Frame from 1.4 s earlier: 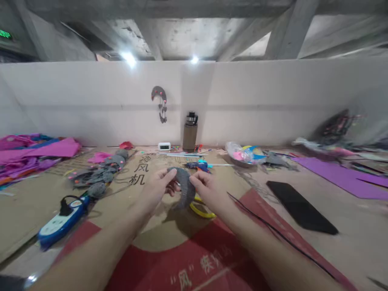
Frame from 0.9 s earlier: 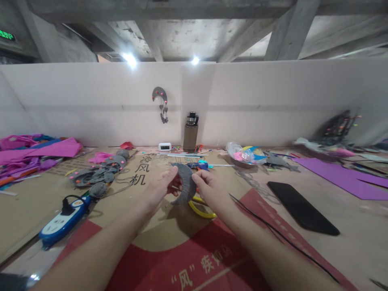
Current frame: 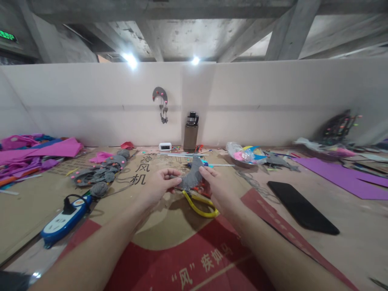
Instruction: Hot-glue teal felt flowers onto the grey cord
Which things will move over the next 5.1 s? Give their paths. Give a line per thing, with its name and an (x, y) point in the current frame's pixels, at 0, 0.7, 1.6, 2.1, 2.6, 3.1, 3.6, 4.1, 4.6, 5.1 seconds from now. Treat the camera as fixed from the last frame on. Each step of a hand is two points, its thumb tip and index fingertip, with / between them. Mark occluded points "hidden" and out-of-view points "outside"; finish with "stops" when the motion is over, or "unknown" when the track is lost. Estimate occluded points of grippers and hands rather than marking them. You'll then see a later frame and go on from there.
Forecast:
grey felt crescent: (193, 175) (190, 173) (183, 170) (185, 170) (185, 174) (186, 174) (184, 175) (185, 173) (188, 179) (190, 174)
left hand: (184, 179)/(180, 174) (179, 169)/(180, 169) (175, 169)/(175, 170) (175, 169)/(176, 172) (180, 175)/(180, 180) (182, 176)/(181, 180) (183, 179)/(182, 183) (181, 175)/(181, 178) (177, 172)/(178, 176) (177, 173)/(178, 175)
right hand: (199, 168)/(197, 173) (193, 175)/(195, 173) (201, 166)/(196, 174) (197, 171)/(198, 178) (192, 174)/(193, 179) (193, 174)/(193, 179) (192, 175)/(191, 179) (194, 173)/(194, 176) (193, 183)/(186, 170) (192, 176)/(192, 181)

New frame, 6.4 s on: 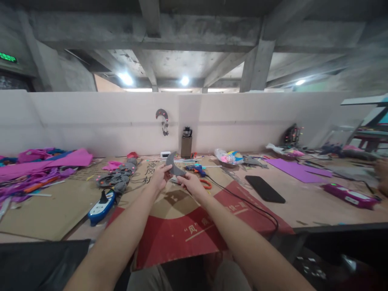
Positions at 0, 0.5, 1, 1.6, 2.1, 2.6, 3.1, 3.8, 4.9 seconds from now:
grey felt crescent: (174, 167) (165, 171) (164, 166) (169, 163) (166, 165) (173, 180) (176, 181) (174, 180) (170, 178)
scissors with yellow and red handles: (201, 184) (188, 187) (195, 172) (191, 180) (193, 179) (193, 183) (193, 186) (223, 170) (233, 177)
left hand: (173, 166)/(172, 165) (166, 166)/(166, 165) (163, 166)/(162, 163) (168, 164)/(167, 161) (166, 166)/(165, 165) (172, 174)/(171, 175) (174, 185)/(173, 177) (172, 185)/(173, 178) (169, 181)/(167, 180)
right hand: (179, 176)/(178, 181) (194, 189)/(194, 183) (197, 181)/(193, 166) (192, 183)/(188, 174) (194, 182)/(193, 175) unknown

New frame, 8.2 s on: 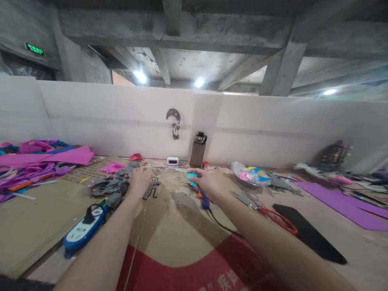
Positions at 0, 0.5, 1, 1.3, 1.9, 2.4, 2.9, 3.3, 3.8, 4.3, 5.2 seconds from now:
blue hot glue gun: (201, 195) (201, 195) (201, 194) (202, 194) (203, 193) (209, 181) (207, 191) (207, 192) (202, 189) stops
teal felt flower: (192, 175) (205, 192) (195, 192) (193, 193) (181, 187) (184, 197) (190, 214) (187, 216) stops
brown water bottle with black lid: (198, 150) (198, 150) (198, 150) (198, 150) (198, 150) (198, 150) (198, 150) (198, 150) (198, 150) (198, 152) (210, 163)
left hand: (152, 173)/(149, 169) (207, 202)/(199, 199) (194, 191)/(191, 193) (193, 191)/(192, 197) (182, 184)/(180, 188) (184, 195)/(186, 193) (192, 211)/(196, 208) (191, 198)/(189, 198) (177, 188)/(180, 195) (179, 191)/(182, 199) (169, 181)/(169, 188)
right hand: (189, 177)/(188, 173) (197, 187)/(201, 184) (197, 192)/(195, 184) (195, 194)/(194, 187) (201, 197)/(207, 193) (212, 189)/(212, 183) (206, 190)/(209, 189) (211, 185)/(214, 182) (202, 159)/(212, 152) (192, 150)/(202, 145) (207, 161)/(212, 152)

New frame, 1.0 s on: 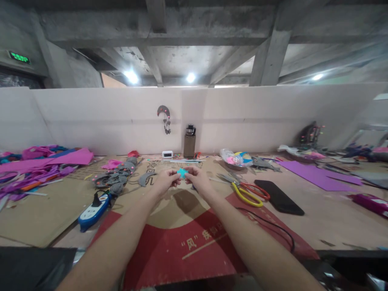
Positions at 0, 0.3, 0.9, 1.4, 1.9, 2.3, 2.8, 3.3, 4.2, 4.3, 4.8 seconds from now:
blue hot glue gun: (191, 174) (191, 174) (191, 175) (195, 164) (194, 173) (192, 172) (187, 169) (187, 169) (187, 169) (187, 169) hidden
teal felt flower: (182, 173) (182, 175) (172, 172) (177, 181) (182, 193) (178, 195) (178, 195) (178, 195) (178, 195) (178, 195) hidden
brown water bottle with black lid: (190, 142) (190, 142) (190, 142) (190, 142) (190, 142) (190, 142) (190, 142) (189, 144) (194, 149) (195, 154) (200, 195)
left hand: (182, 174)/(181, 176) (182, 174)/(182, 180) (173, 170)/(172, 173) (176, 180)/(178, 178) (183, 190)/(186, 188) (182, 180)/(180, 181) (170, 174)/(173, 181) (172, 177)/(175, 184) (162, 168)/(163, 174) (158, 165)/(161, 170) (208, 209)/(204, 169)
right hand: (185, 174)/(184, 169) (184, 176)/(183, 171) (190, 180)/(196, 177) (200, 172)/(200, 168) (195, 174)/(199, 174) (199, 169)/(202, 167) (192, 149)/(200, 142) (184, 143)/(193, 138) (191, 147)/(196, 139) (193, 153)/(198, 144) (194, 197)/(198, 167)

